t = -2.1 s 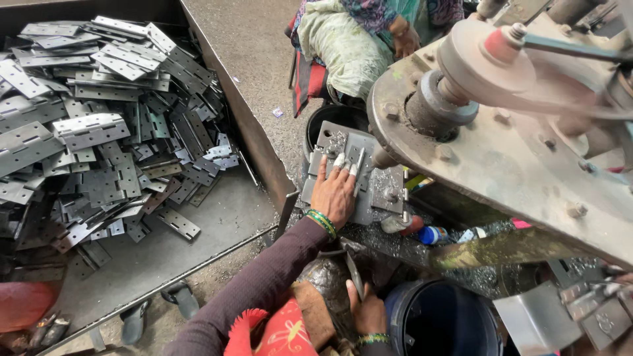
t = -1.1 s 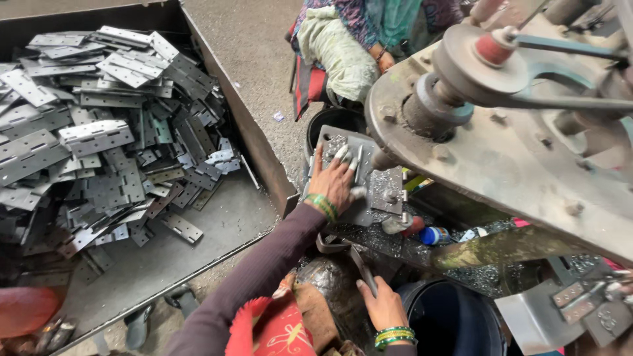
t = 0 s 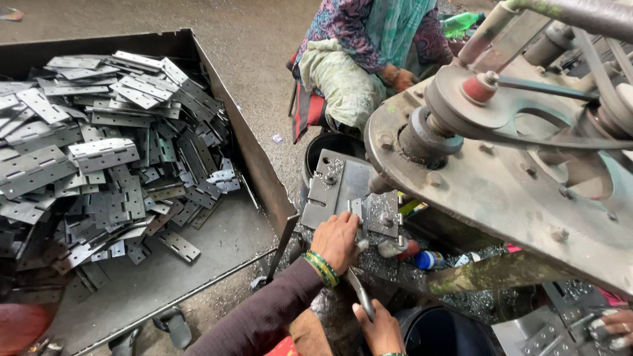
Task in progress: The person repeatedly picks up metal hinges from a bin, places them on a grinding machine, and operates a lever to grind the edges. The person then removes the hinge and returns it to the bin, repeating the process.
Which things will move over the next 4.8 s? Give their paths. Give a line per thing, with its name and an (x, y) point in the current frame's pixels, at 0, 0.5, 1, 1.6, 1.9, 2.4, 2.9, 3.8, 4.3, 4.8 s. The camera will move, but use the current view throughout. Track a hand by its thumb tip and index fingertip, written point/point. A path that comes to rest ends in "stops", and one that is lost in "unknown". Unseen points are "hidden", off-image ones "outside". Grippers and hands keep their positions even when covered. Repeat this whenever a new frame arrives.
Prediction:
steel hinge: (354, 220) (350, 222) (362, 221) (350, 210) (349, 223) (349, 215) (353, 213) (352, 205) (352, 198) (354, 195)
left hand: (358, 245)/(355, 224) (346, 233)/(350, 212) (359, 252)/(374, 229) (336, 233)/(356, 209) (358, 270)/(368, 231) (355, 235)/(347, 207) (352, 239)/(350, 208) (347, 226)/(348, 205) (339, 220)/(343, 206) (344, 215)/(346, 198)

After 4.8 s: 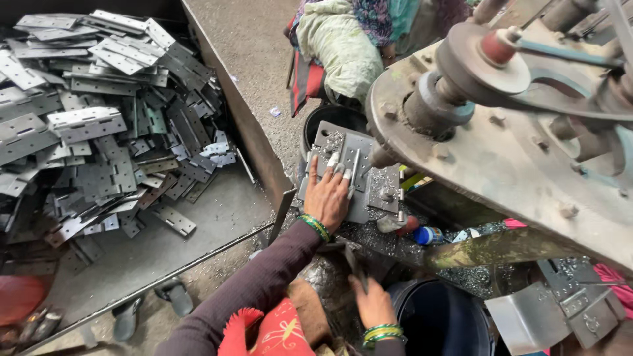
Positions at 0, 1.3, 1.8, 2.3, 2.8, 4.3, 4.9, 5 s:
metal lever handle: (357, 270) (357, 271) (367, 279) (369, 275) (370, 272) stops
steel hinge: (175, 220) (175, 220) (175, 220) (181, 223) (184, 228) (193, 212) (209, 217) (213, 216)
left hand: (343, 189)/(345, 172) (347, 195)/(348, 183) (308, 236)/(316, 218) (179, 225)/(190, 208) (184, 231)/(183, 222) (194, 220)/(191, 209) (215, 229)/(195, 210) (219, 228)/(198, 212)

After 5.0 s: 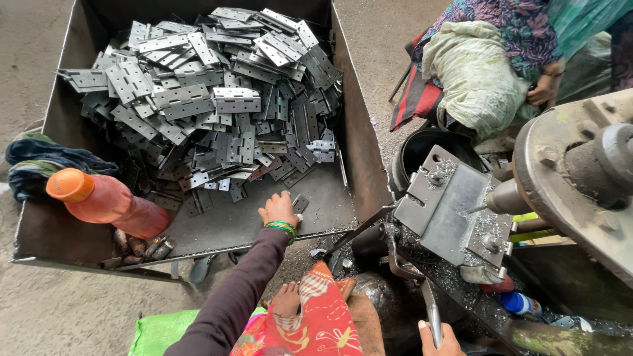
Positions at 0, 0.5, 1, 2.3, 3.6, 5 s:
metal lever handle: (431, 311) (438, 310) (447, 325) (447, 325) (420, 306) (414, 307)
steel hinge: (297, 206) (335, 228) (383, 293) (402, 279) (451, 220) (453, 210)
left hand: (298, 218)/(285, 198) (326, 235)/(335, 226) (382, 291)/(396, 289) (375, 273)/(390, 260) (443, 245)/(446, 211) (428, 230)/(442, 204)
right hand: (421, 324)/(429, 327) (423, 318)/(444, 307) (396, 321)/(372, 305) (413, 305)/(393, 304) (413, 314)/(423, 327) (403, 312)/(409, 323)

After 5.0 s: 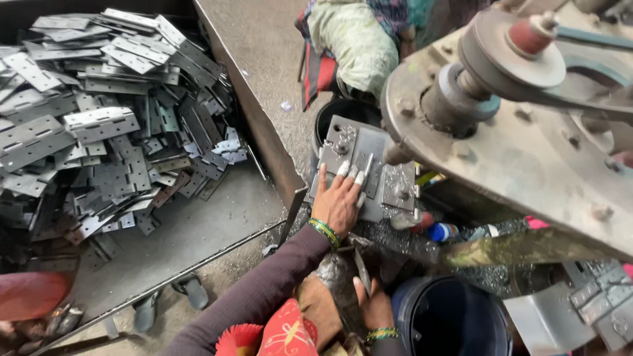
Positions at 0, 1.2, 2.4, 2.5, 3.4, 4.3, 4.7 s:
metal lever handle: (363, 272) (365, 271) (374, 270) (374, 273) (375, 265) (363, 272) (374, 268)
steel hinge: (365, 175) (366, 157) (363, 213) (364, 218) (360, 188) (367, 174) (365, 166)
left hand: (352, 199)/(357, 172) (359, 174)/(362, 157) (350, 234)/(360, 209) (350, 229)/(362, 217) (366, 217)/(355, 181) (363, 196)/(361, 171) (359, 190)/(358, 167)
right hand: (356, 280)/(365, 287) (359, 280)/(372, 291) (366, 278)/(377, 283) (366, 278)/(377, 282) (368, 275)/(380, 280) (358, 281)/(372, 295) (369, 283)/(380, 291)

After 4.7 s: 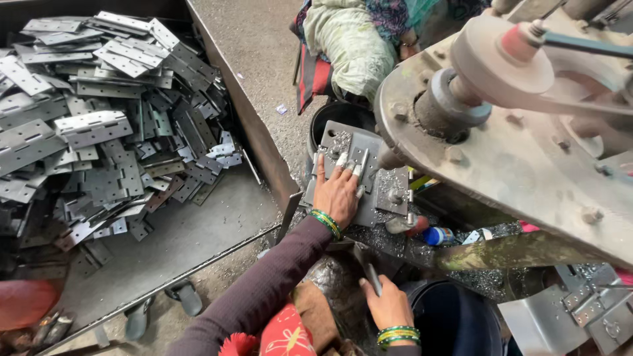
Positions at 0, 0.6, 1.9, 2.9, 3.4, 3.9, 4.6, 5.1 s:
steel hinge: (226, 154) (226, 154) (226, 154) (241, 212) (335, 205) (354, 198) (360, 193) (359, 192)
left hand: (354, 194)/(353, 171) (355, 181)/(355, 168) (223, 216)/(227, 196) (237, 210)/(231, 202) (332, 230)/(346, 217) (358, 223)/(347, 192) (356, 218)/(355, 190) (356, 219)/(353, 190)
right hand: (364, 287)/(376, 295) (362, 288)/(373, 296) (359, 283)/(368, 283) (365, 293)/(373, 293) (360, 291)/(367, 294) (362, 284)/(373, 286) (362, 286)/(374, 293) (360, 286)/(373, 292)

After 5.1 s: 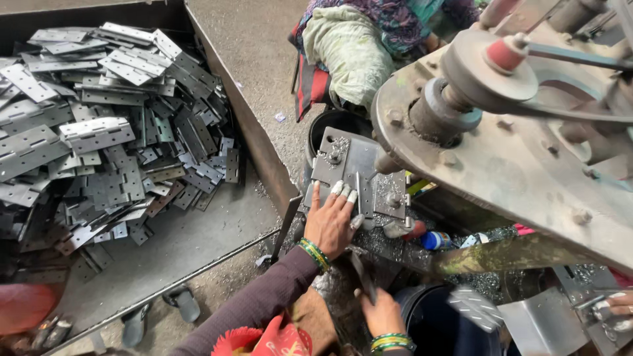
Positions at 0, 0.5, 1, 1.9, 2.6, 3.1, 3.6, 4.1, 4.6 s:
steel hinge: (357, 195) (354, 194) (358, 184) (358, 168) (357, 165) (358, 163) (360, 163) (357, 205) (356, 188)
left hand: (354, 222)/(351, 193) (343, 217)/(349, 193) (347, 211)/(352, 185) (347, 187)/(353, 169) (349, 180)/(352, 165) (348, 183)/(349, 170) (352, 183)/(358, 165) (353, 240)/(354, 211) (359, 198)/(355, 184)
right hand: (359, 290)/(371, 296) (347, 290)/(353, 303) (349, 291)/(361, 306) (357, 292)/(369, 302) (360, 290)/(373, 297) (356, 291)/(367, 303) (350, 292)/(361, 307) (361, 288)/(371, 296) (361, 289)/(373, 301)

